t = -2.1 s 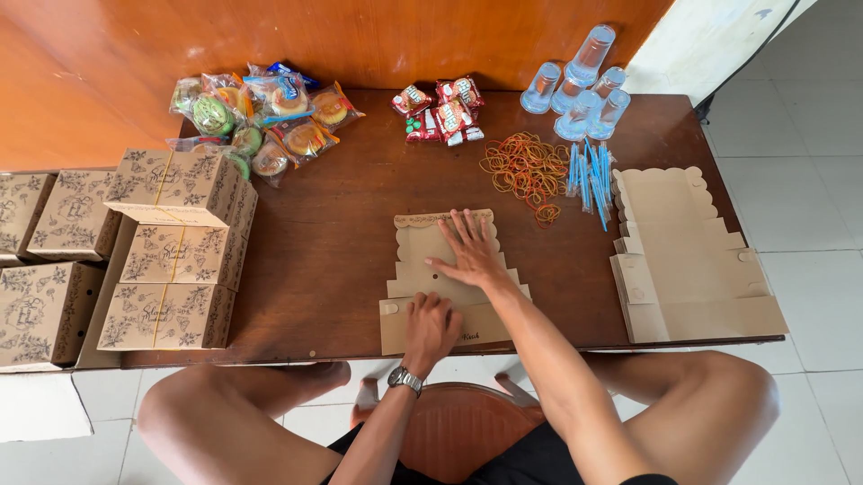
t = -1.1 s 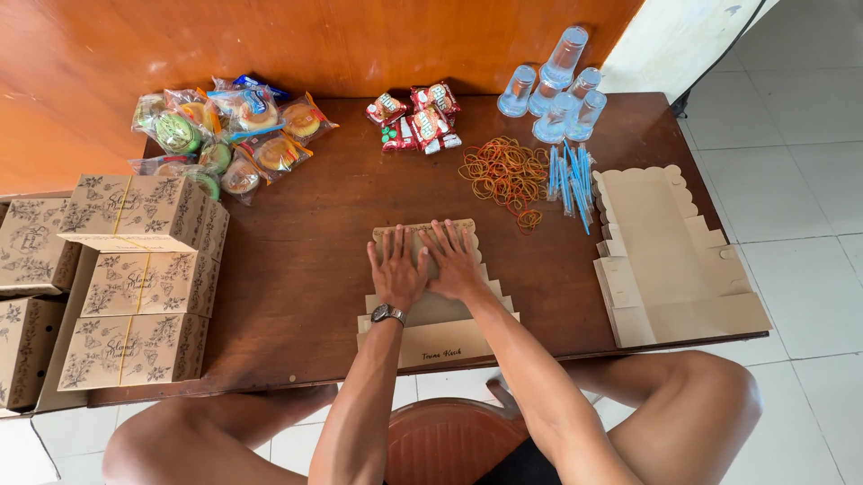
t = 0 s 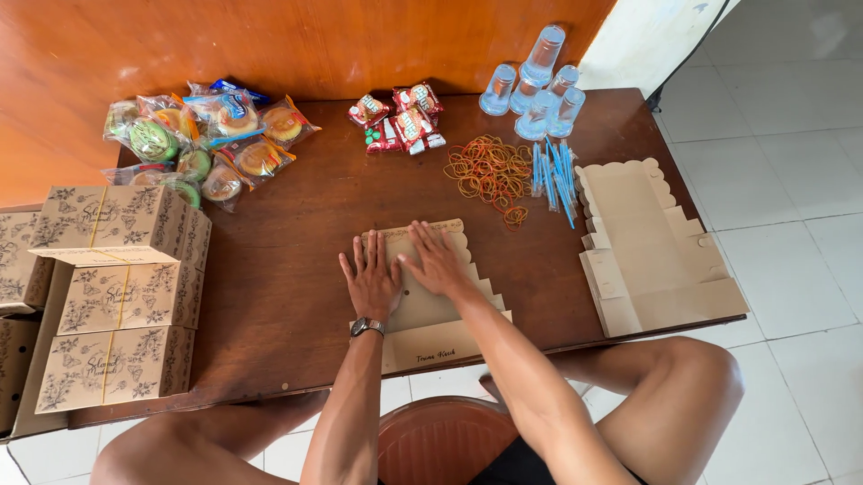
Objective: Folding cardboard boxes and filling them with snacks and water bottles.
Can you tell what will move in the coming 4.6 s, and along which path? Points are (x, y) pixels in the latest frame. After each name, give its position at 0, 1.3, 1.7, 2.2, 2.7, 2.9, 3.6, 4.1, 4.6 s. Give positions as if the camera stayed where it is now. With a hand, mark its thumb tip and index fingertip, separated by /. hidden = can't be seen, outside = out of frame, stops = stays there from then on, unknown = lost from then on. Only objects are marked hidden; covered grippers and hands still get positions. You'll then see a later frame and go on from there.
left hand: (395, 260)/(380, 233) (396, 261)/(381, 233) (442, 297)/(426, 272) (436, 352)/(447, 347) (460, 366)/(459, 333) (461, 365)/(460, 331) (461, 366)/(458, 330) (447, 272)/(432, 248) (409, 260)/(387, 234)
right hand: (399, 256)/(409, 228) (429, 237)/(427, 220) (429, 232)/(426, 222) (439, 216)/(437, 208) (449, 219)/(444, 217) (450, 239)/(444, 236) (440, 283)/(440, 279) stops

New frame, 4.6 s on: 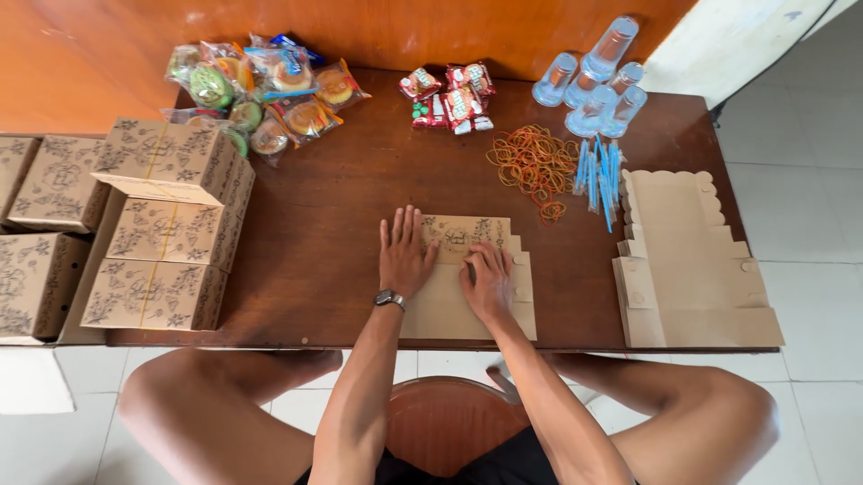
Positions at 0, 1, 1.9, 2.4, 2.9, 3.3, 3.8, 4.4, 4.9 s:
left hand: (437, 240)/(419, 211) (433, 246)/(418, 212) (439, 242)/(420, 213) (489, 245)/(478, 219) (471, 244)/(461, 218) (437, 236)/(424, 212) (408, 268)/(397, 228) (407, 340)/(419, 313) (411, 342)/(420, 318)
right hand: (463, 264)/(467, 265) (412, 246)/(427, 216) (464, 248)/(481, 218) (473, 256)/(480, 220) (468, 252)/(480, 219) (463, 248)/(480, 218) (487, 230)/(493, 207) (466, 304)/(463, 284) (459, 249)/(455, 214)

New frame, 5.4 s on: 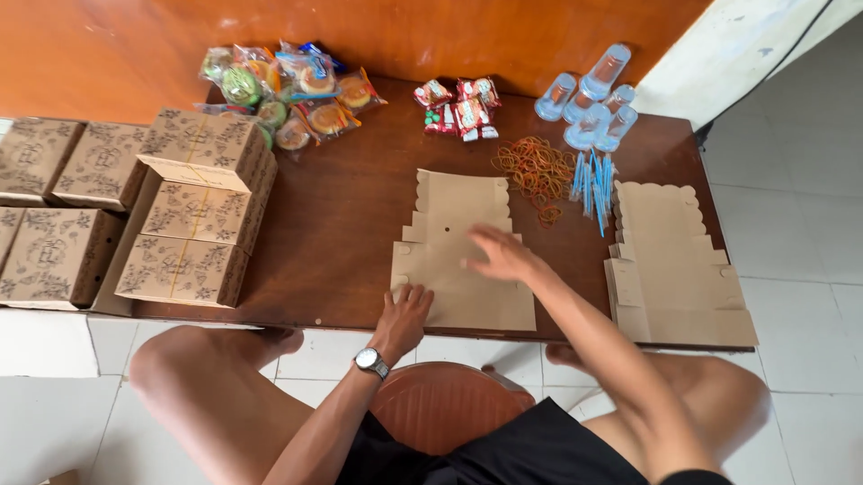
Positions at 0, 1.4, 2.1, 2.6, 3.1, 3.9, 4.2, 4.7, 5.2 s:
flat brown cardboard box blank: (462, 256) (467, 284) (459, 277) (454, 271) stops
left hand: (414, 317)/(429, 300) (392, 253)/(401, 266) (458, 321)/(462, 287) (457, 315)/(456, 285) (453, 302)/(441, 273) (423, 299)/(406, 270) (408, 293)/(400, 271) stops
right hand: (461, 259)/(465, 235) (501, 283)/(497, 282) (464, 287)/(469, 274) (457, 303)/(466, 275) (458, 301)/(467, 274) (497, 300)/(518, 273) (506, 294)/(517, 275) (476, 276)/(490, 232) (488, 260)/(496, 235)

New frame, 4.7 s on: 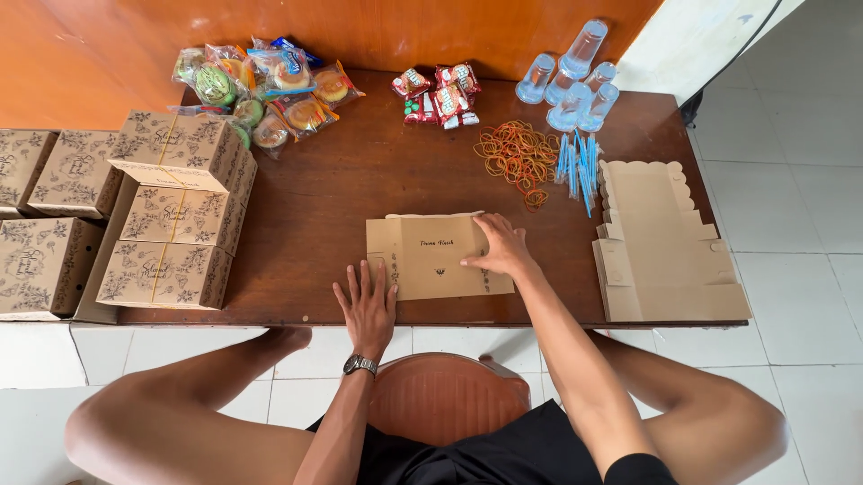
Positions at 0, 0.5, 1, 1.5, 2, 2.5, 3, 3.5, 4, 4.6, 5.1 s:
flat brown cardboard box blank: (438, 256) (440, 261) (441, 217) (416, 232) (428, 255) (450, 242) (451, 245) (451, 242) (451, 242) (451, 235) (451, 232)
left hand: (396, 287)/(382, 265) (393, 287)/(382, 267) (391, 287)/(370, 261) (391, 280)/(381, 273) (364, 290)/(339, 249) (369, 309)/(381, 283) (368, 312)/(380, 282) (366, 310)/(378, 282) (370, 276)/(358, 272) (392, 281)/(397, 272) (400, 271)/(396, 268)
right hand: (462, 263)/(474, 217) (474, 245)/(481, 220) (490, 192)/(491, 186) (409, 321)/(407, 315) (463, 271)/(468, 246) (481, 272)/(495, 246) (482, 273)/(496, 247) (482, 273)/(496, 248) (483, 272)/(496, 247) (472, 255)/(484, 232) (417, 266)/(426, 243)

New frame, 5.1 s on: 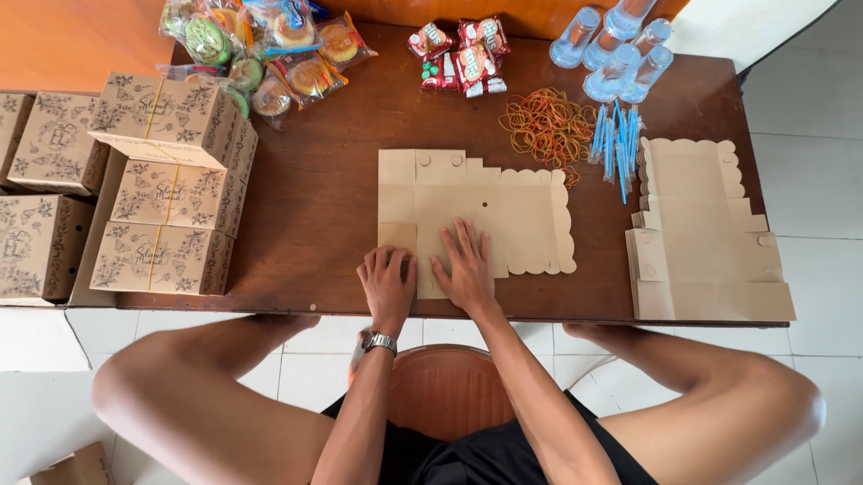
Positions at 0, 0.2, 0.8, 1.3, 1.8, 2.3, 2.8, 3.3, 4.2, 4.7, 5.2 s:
flat brown cardboard box blank: (469, 220) (469, 220) (470, 221) (471, 221) (472, 222) (466, 212) (466, 206) stops
left hand: (412, 260)/(408, 257) (409, 259)/(403, 258) (383, 260)/(384, 258) (364, 267)/(369, 258) (409, 283)/(419, 264) (416, 278)/(414, 260) (418, 258)/(416, 262) (416, 265)/(418, 257) (437, 255)/(418, 253) (428, 255)/(417, 253) (416, 257)/(417, 253)
right hand: (432, 257)/(441, 231) (432, 256)/(442, 231) (433, 257)/(442, 232) (433, 258)/(443, 232) (462, 250)/(459, 239) (514, 248)/(493, 237) (486, 246)/(471, 251) (452, 251)/(460, 241) (446, 252)/(461, 241) (457, 250)/(461, 238) (472, 250)/(465, 243)

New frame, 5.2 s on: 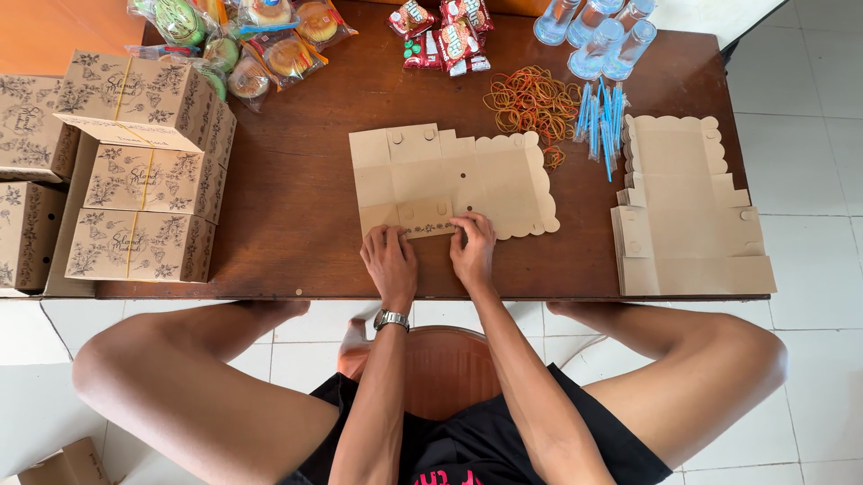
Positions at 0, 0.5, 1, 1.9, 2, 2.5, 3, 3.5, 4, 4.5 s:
left hand: (402, 239)/(403, 236) (422, 244)/(425, 230) (428, 244)/(416, 230) (436, 249)/(416, 232) (436, 246)/(415, 232) (430, 254)/(441, 240) (437, 256)/(448, 241) (439, 256)/(447, 242) (439, 255)/(446, 243) (460, 240)/(443, 239)
right hand: (457, 232)/(450, 224) (459, 236)/(448, 226) (481, 248)/(474, 232) (474, 257)/(474, 228) (475, 251)/(475, 227) (475, 233)/(483, 223) (469, 234)/(476, 235) (456, 238)/(473, 236) (464, 237)/(473, 233) (477, 239)/(476, 232)

